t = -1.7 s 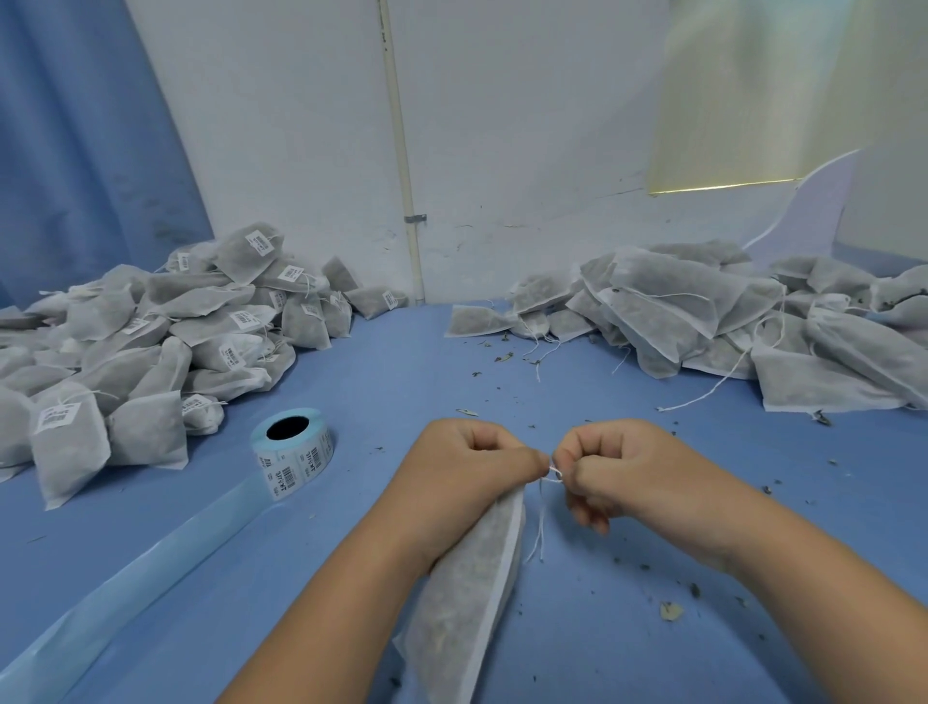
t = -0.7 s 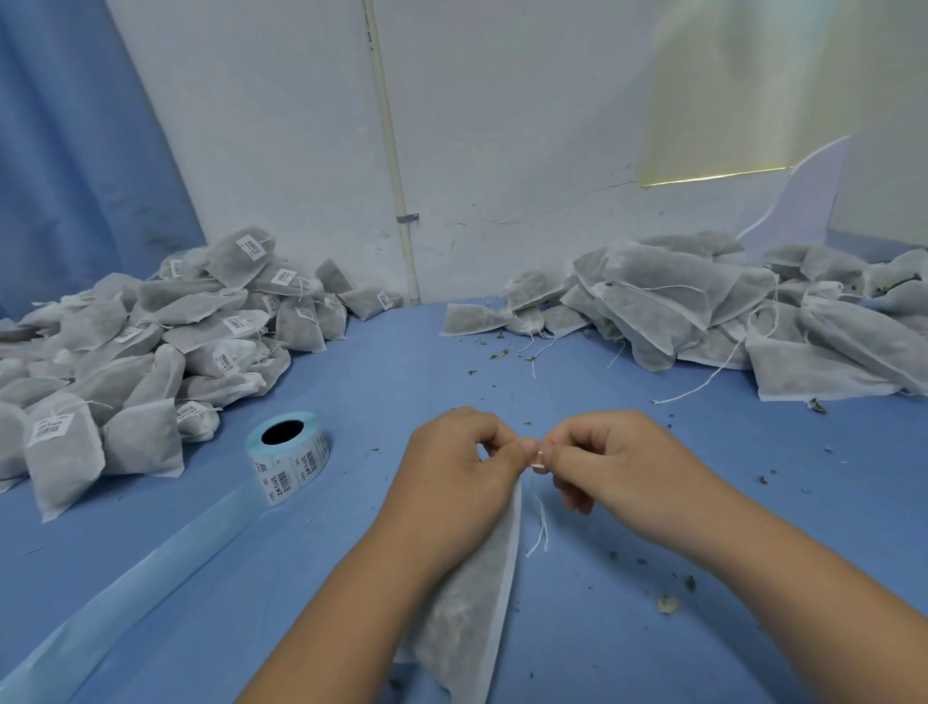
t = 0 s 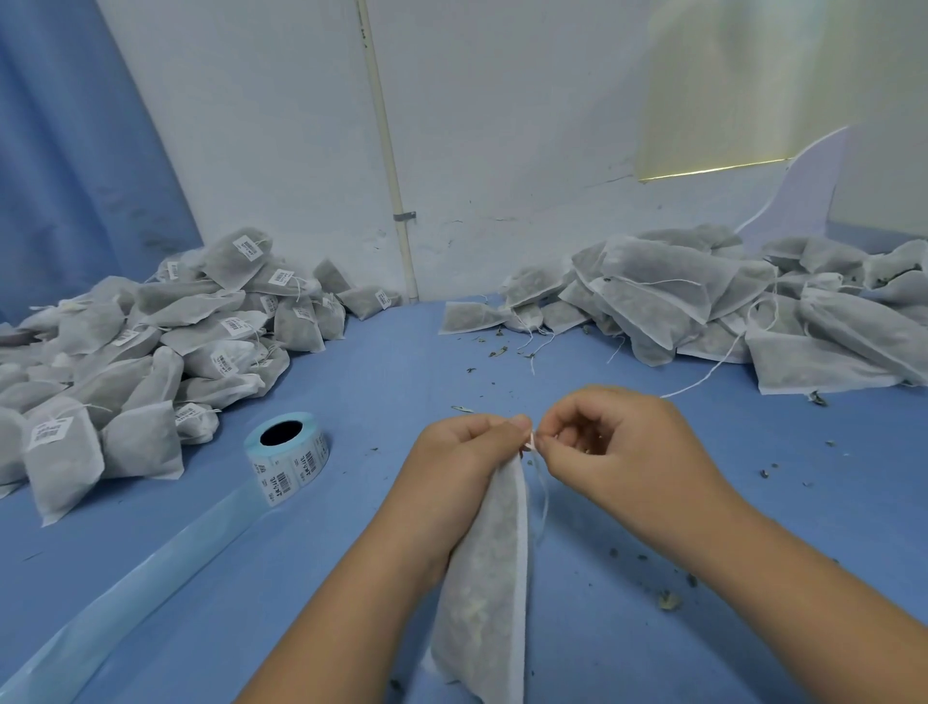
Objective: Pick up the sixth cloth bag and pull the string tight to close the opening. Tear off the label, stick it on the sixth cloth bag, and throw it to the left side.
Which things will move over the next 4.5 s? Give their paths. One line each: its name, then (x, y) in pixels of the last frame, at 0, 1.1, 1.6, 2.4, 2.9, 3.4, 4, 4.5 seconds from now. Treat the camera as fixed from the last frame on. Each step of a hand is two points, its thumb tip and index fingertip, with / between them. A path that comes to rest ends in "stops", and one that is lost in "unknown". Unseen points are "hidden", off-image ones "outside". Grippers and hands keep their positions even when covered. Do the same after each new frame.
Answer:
white drawstring cloth bag: (483, 581) (475, 587) (467, 578) (505, 536) (494, 489) (285, 474) (169, 504) (204, 506)
blue roll of barcode labels: (286, 454) (286, 454) (286, 454) (286, 454) (286, 454) (273, 448) (261, 441) (266, 439)
left hand: (532, 419)/(540, 455) (550, 419)/(553, 462) (538, 433)/(527, 459) (528, 463)/(501, 490) (506, 414)/(511, 441) (281, 427)/(294, 433) (186, 459)/(211, 466) (216, 459)/(246, 472)
right hand: (536, 445)/(538, 454) (589, 385)/(609, 406) (587, 387)/(602, 402) (611, 362)/(618, 380) (514, 474)/(485, 462) (409, 493)/(373, 493) (260, 479)/(242, 462) (265, 480)/(261, 474)

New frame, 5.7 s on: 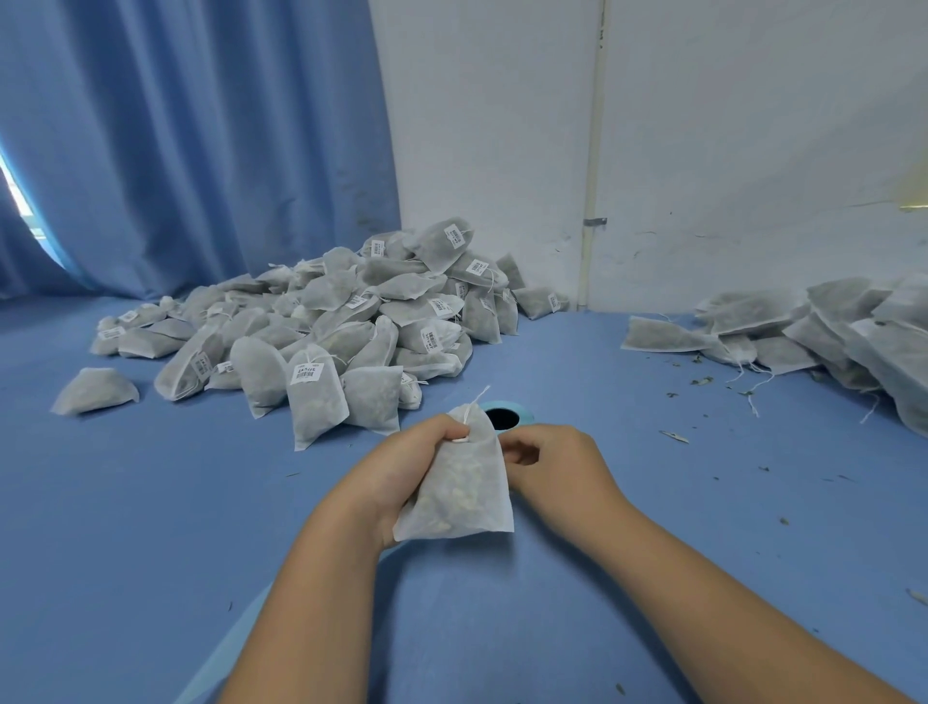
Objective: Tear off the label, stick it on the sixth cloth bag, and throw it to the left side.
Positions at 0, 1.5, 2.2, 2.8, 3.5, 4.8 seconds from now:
white drawstring cloth bag: (464, 482) (554, 512) (607, 597) (591, 580) (605, 537) (378, 252)
white barcode label: hidden (674, 444) (689, 458) (657, 516) (662, 494) (334, 216)
left hand: (466, 435)/(482, 451) (600, 450)/(598, 445) (669, 565)/(691, 555) (660, 546)/(691, 538) (661, 488)/(661, 486) (317, 396)/(342, 383)
right hand: (491, 466)/(477, 455) (718, 467)/(686, 424) (712, 467)/(708, 466) (702, 519)/(663, 516) (644, 524)/(678, 472) (399, 242)/(397, 242)

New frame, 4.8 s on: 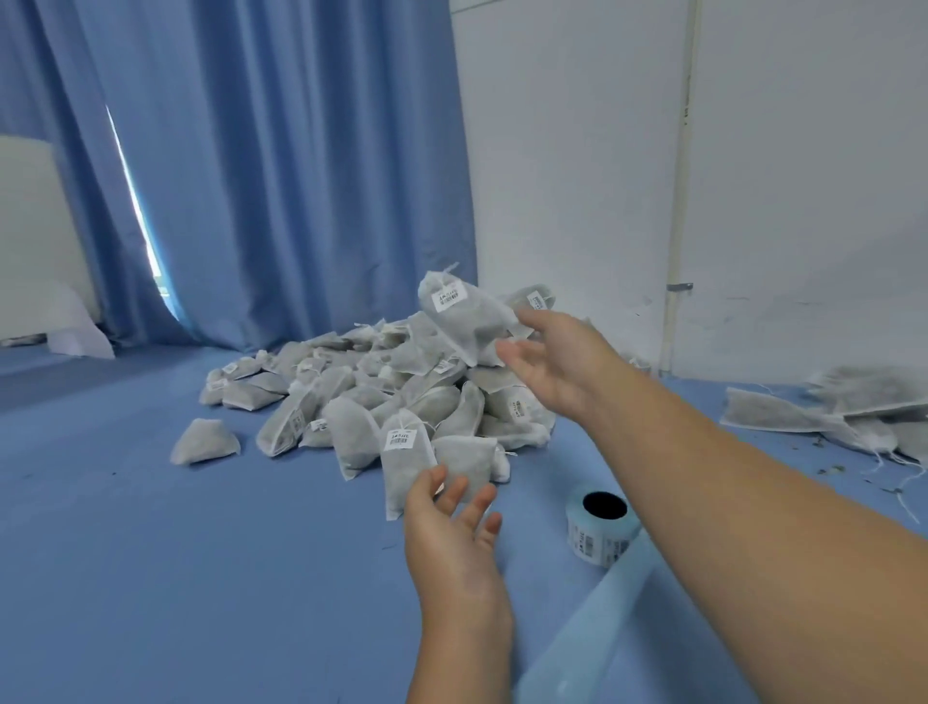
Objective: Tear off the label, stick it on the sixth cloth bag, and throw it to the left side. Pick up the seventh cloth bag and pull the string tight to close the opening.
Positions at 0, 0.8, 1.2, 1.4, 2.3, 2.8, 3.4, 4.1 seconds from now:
white drawstring cloth bag: (467, 319) (452, 331) stops
left hand: (428, 475)/(451, 461) (743, 485)/(763, 484) outside outside outside outside outside outside
right hand: (508, 321)/(505, 320) (782, 505)/(743, 497) outside outside outside outside outside outside

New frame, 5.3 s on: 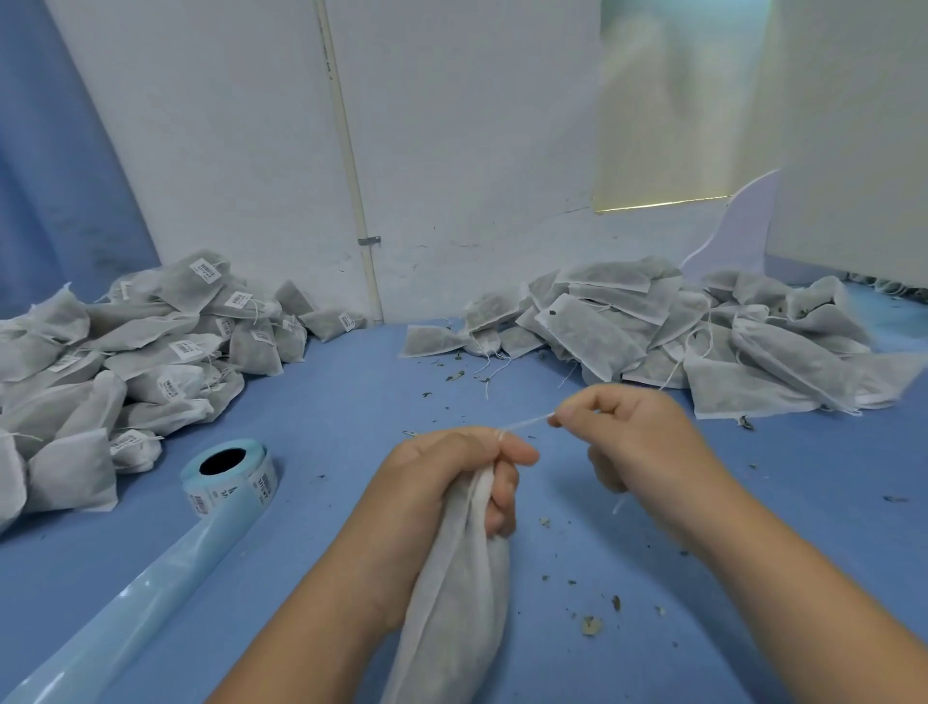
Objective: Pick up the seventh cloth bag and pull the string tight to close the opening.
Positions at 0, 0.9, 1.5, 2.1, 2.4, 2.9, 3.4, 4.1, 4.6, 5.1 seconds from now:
white drawstring cloth bag: (455, 592) (426, 619) (417, 618) (407, 626) (402, 623) (405, 630) (399, 626) (397, 619) (408, 630) (398, 632)
left hand: (504, 450)/(535, 474) (497, 473)/(495, 486) (491, 472)/(483, 497) (500, 500)/(498, 529) (490, 491)/(488, 528) (494, 500)/(492, 541) (495, 495)/(496, 524) (483, 473)/(477, 505) (497, 495)/(493, 527) (516, 494)/(508, 514)
right hand: (558, 411)/(555, 431) (529, 458)/(524, 453) (486, 474)/(496, 490) (509, 506)/(500, 521) (490, 500)/(485, 509) (499, 508)/(499, 524) (512, 511)/(497, 520) (499, 480)/(494, 495) (502, 510)/(497, 519) (513, 524)/(507, 527)

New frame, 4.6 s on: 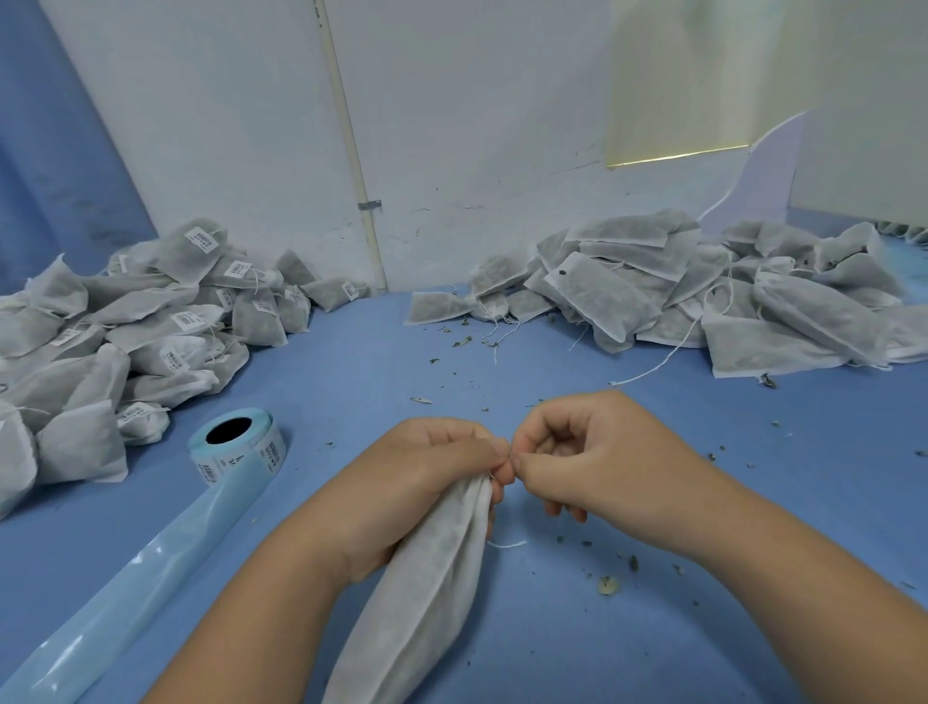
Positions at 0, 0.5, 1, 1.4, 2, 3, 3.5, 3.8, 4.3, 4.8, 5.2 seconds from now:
white drawstring cloth bag: (420, 592) (409, 594) (422, 580) (429, 585) (426, 583) (456, 575) (417, 590) (418, 587) (416, 586) (409, 576) (427, 570)
left hand: (509, 455)/(506, 488) (530, 453)/(522, 475) (503, 420)/(508, 452) (508, 422)/(512, 454) (504, 417)/(504, 450) (503, 403)/(513, 450) (523, 436)/(507, 472) (514, 428)/(502, 469) (507, 423)/(500, 463) (488, 424)/(477, 451) (511, 469)/(482, 500)
right hand: (514, 470)/(510, 480) (527, 484)/(520, 488) (506, 437)/(515, 440) (510, 444)/(505, 449) (506, 437)/(507, 469) (500, 434)/(500, 456) (524, 449)/(539, 474) (539, 402)/(546, 418) (543, 394)/(551, 412) (553, 405)/(571, 418) (582, 379)/(604, 392)

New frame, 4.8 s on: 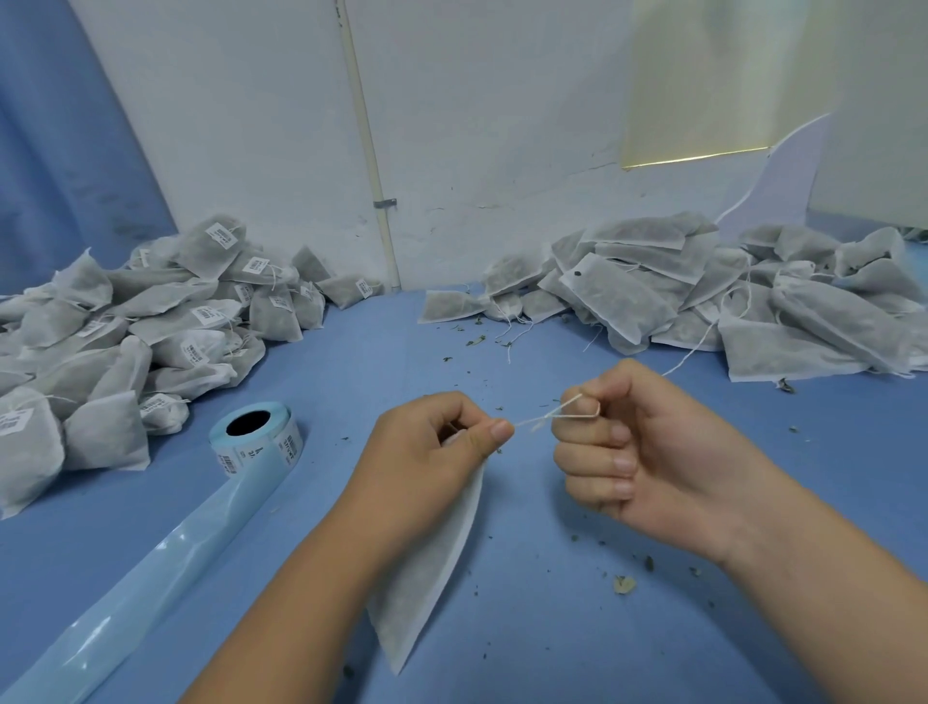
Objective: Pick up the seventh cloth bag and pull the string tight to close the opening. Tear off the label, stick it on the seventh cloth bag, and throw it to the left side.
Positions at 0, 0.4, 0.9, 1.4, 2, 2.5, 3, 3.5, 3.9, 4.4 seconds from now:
white drawstring cloth bag: (428, 569) (445, 564) (492, 533) (499, 484) (349, 566) (238, 584) (127, 658) (174, 571) (129, 554) (140, 560)
blue roll of barcode labels: (254, 440) (254, 440) (254, 440) (254, 440) (254, 440) (243, 443) (241, 450) (239, 447) (235, 448) (228, 449)
left hand: (507, 421)/(495, 448) (530, 467)/(499, 497) (508, 477)/(513, 479) (508, 394)/(513, 419) (352, 497)/(333, 523) (238, 509)/(218, 539) (161, 548)/(119, 573) (172, 500)/(157, 521) (146, 514)/(168, 509) (156, 512)/(185, 519)
right hand: (574, 404)/(592, 417) (601, 379)/(623, 393) (606, 351)/(621, 377) (506, 466)/(504, 480) (433, 471)/(408, 476) (288, 439)/(244, 409) (264, 454)/(253, 448) (243, 464)/(234, 430) (212, 499)/(226, 485) (209, 487)/(218, 499)

